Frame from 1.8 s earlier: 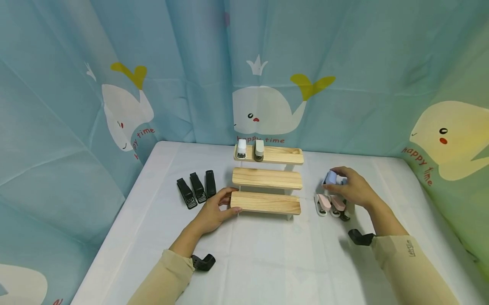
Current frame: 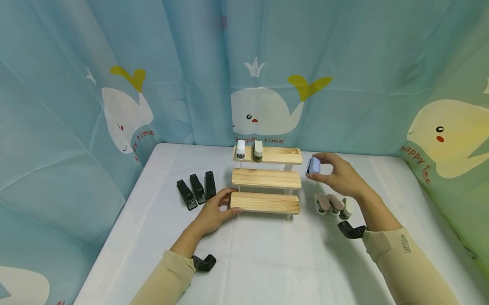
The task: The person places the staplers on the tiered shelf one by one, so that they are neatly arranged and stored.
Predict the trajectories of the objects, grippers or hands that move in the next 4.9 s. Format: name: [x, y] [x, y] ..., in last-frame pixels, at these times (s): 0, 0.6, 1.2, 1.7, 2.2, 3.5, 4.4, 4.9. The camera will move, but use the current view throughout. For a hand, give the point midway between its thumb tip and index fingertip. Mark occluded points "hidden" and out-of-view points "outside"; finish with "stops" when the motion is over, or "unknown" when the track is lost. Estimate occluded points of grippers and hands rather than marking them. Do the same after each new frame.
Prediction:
small blue stapler: [313, 166] [308, 162] [308, 160] [305, 154] [295, 152] [279, 151] stops
right hand: [319, 165] [314, 161] [314, 161] [310, 155] [301, 152] [284, 149] stops

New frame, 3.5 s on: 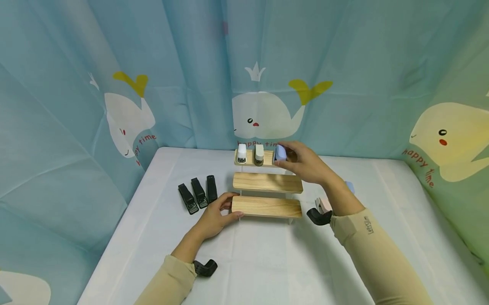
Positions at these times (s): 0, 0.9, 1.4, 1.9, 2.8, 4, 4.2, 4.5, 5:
right hand: [285, 152] [283, 152] [283, 151] [283, 152] [300, 154] [324, 170] [326, 174] [330, 180] [333, 192]

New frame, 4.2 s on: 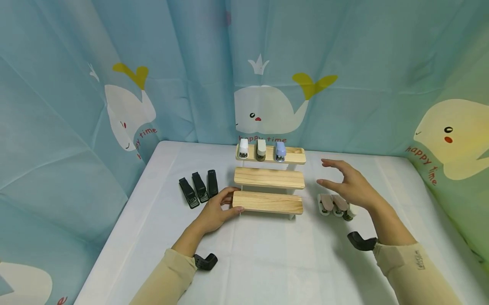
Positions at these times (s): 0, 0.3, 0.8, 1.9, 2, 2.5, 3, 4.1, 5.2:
small pink stapler: [325, 203] [325, 203] [325, 203] [325, 202] [325, 202] [324, 202] [323, 202] [321, 191] [316, 170]
right hand: [329, 171] [332, 177] [335, 189] [332, 203] [331, 203] [330, 203] [329, 203] [327, 190] [324, 170]

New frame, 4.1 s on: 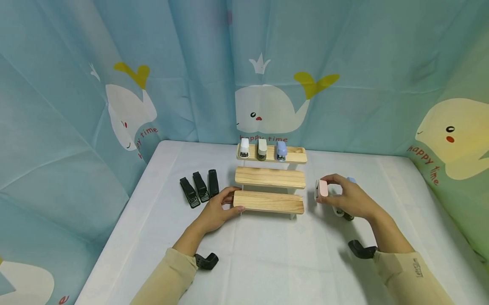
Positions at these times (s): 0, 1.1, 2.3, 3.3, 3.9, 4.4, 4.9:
small pink stapler: [322, 191] [317, 170] [308, 150] [299, 150] stops
right hand: [328, 190] [325, 169] [315, 149] [307, 147] [306, 146] [307, 149] [314, 152]

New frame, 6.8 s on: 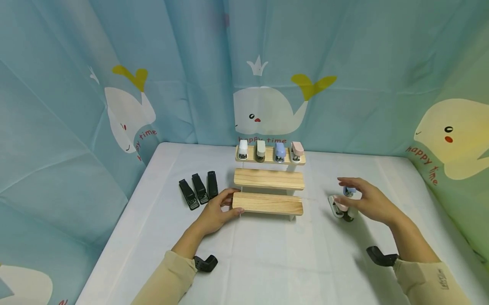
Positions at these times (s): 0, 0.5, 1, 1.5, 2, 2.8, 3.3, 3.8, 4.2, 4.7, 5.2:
small pink stapler: [338, 205] [338, 205] [339, 204] [338, 203] [339, 203] [338, 204] [334, 200] [330, 197] [326, 194] [318, 189] [310, 185]
right hand: [347, 188] [347, 196] [345, 200] [344, 202] [343, 203] [343, 204] [339, 200] [336, 195] [332, 191] [323, 187] [316, 184]

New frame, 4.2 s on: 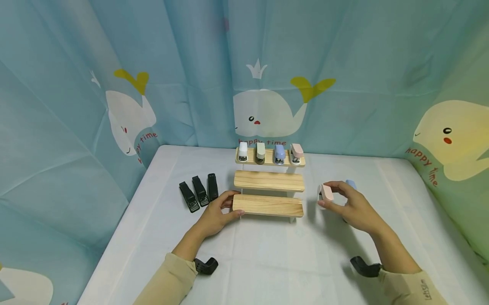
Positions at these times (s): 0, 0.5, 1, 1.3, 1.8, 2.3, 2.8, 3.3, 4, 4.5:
small pink stapler: [325, 195] [318, 190] [310, 186] [302, 184] [287, 183] [274, 181] [267, 179] [262, 177] [255, 176] [254, 176]
right hand: [331, 193] [323, 189] [315, 185] [307, 185] [292, 183] [279, 182] [272, 179] [267, 175] [260, 175] [260, 174]

